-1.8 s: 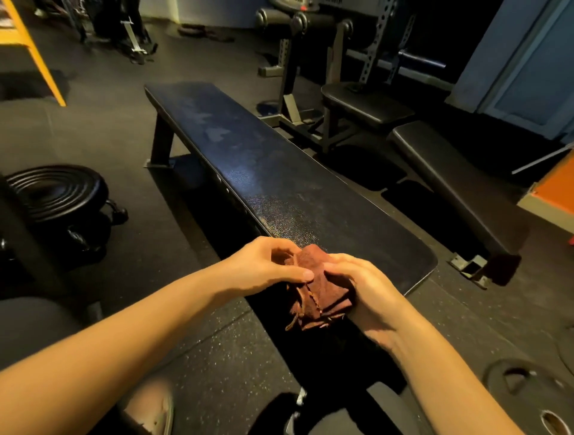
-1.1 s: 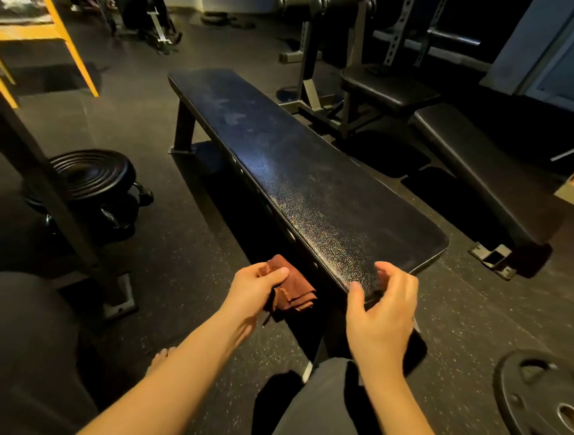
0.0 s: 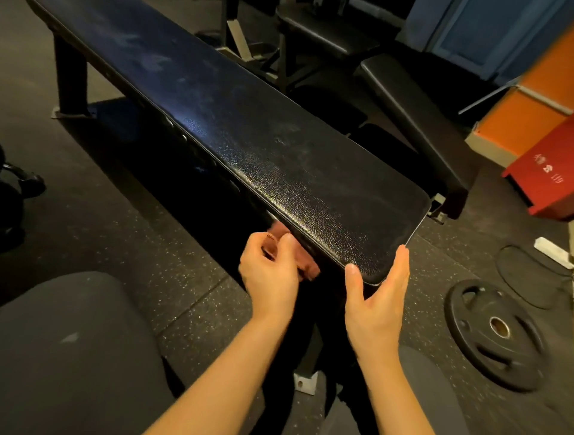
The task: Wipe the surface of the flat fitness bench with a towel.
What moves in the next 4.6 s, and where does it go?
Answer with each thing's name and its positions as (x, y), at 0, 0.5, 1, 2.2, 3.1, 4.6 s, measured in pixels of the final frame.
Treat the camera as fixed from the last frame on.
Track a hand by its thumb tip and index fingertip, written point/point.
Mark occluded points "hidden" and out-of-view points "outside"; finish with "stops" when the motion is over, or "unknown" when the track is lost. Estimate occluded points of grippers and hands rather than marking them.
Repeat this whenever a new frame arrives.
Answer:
reddish-brown towel: (294, 251) (326, 282) (330, 283) (285, 250) (293, 255) (273, 240)
left hand: (290, 238)/(284, 252) (333, 274)/(331, 280) (339, 274)/(336, 281) (284, 244)/(286, 239) (288, 248)/(297, 240) (270, 221)/(266, 215)

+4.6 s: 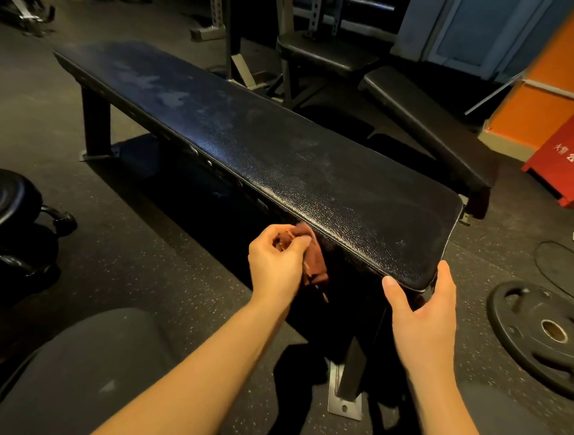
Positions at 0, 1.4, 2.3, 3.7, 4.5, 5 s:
reddish-brown towel: (307, 253) (312, 255) (322, 267) (339, 276) (259, 221) (287, 227)
left hand: (302, 234)/(297, 228) (310, 252)/(318, 241) (324, 264)/(332, 255) (339, 270)/(345, 262) (261, 214)/(251, 207) (293, 232)/(285, 220)
right hand: (387, 276)/(440, 254) (388, 276)/(437, 255) (386, 274)/(441, 256) (386, 274)/(439, 256) (434, 278)/(446, 256) (419, 276)/(446, 256)

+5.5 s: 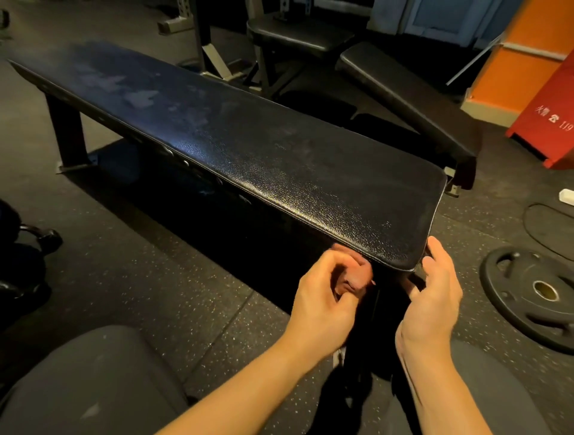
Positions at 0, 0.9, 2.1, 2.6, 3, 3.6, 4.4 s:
reddish-brown towel: (352, 273) (332, 258) (364, 277) (358, 265) (339, 260) (313, 247) (262, 228)
left hand: (348, 290)/(357, 277) (329, 264)/(342, 249) (374, 274)/(370, 265) (366, 260)/(361, 253) (347, 253)/(344, 243) (319, 240)/(311, 229) (259, 223)/(252, 217)
right hand: (428, 262)/(432, 235) (429, 265)/(431, 241) (424, 260)/(426, 237) (427, 262)/(427, 238) (373, 265)/(423, 237) (365, 255)/(386, 219) (339, 238)/(334, 214)

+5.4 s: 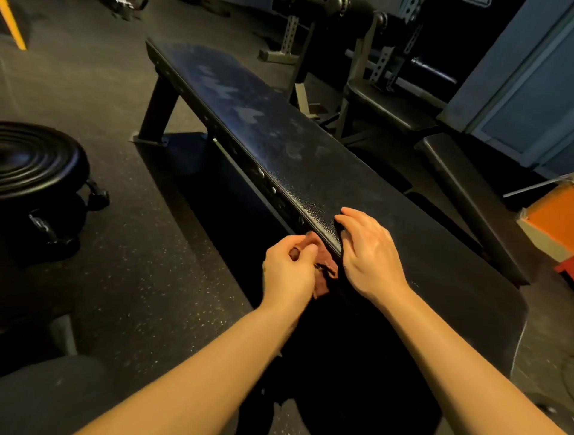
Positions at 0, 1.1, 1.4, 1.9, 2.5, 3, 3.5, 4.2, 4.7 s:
reddish-brown towel: (317, 262) (296, 242) (314, 263) (302, 242) (290, 225) (317, 261) (315, 269) (309, 260) (318, 267)
left hand: (312, 248)/(319, 244) (293, 221)/(296, 220) (307, 239)/(309, 236) (298, 229)/(299, 229) (287, 211)/(290, 207) (316, 245)/(320, 243) (320, 256)/(323, 253) (306, 240)/(308, 237) (320, 251)/(322, 248)

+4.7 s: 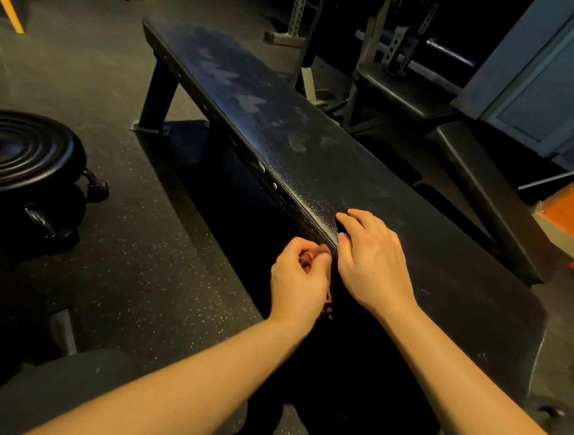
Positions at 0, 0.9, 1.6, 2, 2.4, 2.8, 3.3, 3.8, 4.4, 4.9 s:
reddish-brown towel: (320, 271) (295, 233) (264, 192) (266, 186) (269, 196) (273, 201) (274, 205) (286, 211) (289, 221) (286, 223)
left hand: (323, 254)/(325, 250) (292, 211)/(294, 207) (260, 177)/(264, 173) (264, 171)/(269, 166) (270, 192)/(277, 186) (271, 193)/(278, 187) (267, 187)/(270, 182) (276, 187)/(280, 183) (278, 200)/(281, 198) (275, 201)/(279, 198)
right hand: (345, 233)/(341, 217) (316, 196)/(312, 190) stops

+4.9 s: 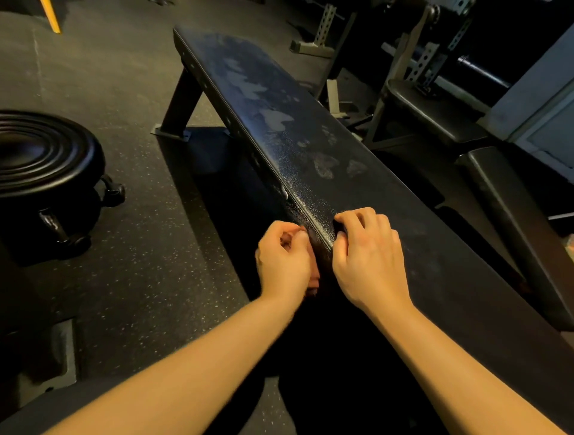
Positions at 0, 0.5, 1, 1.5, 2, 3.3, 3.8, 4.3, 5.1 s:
reddish-brown towel: (308, 257) (310, 261) (317, 280) (292, 238) (276, 199) (268, 190) (288, 229) (272, 208) (283, 215)
left hand: (297, 231)/(301, 229) (304, 239)/(306, 236) (316, 251)/(315, 247) (289, 219)/(289, 215) (269, 174)/(271, 172) (263, 172)/(265, 169) (283, 207)/(286, 203) (271, 194)/(273, 193) (283, 200)/(277, 196)

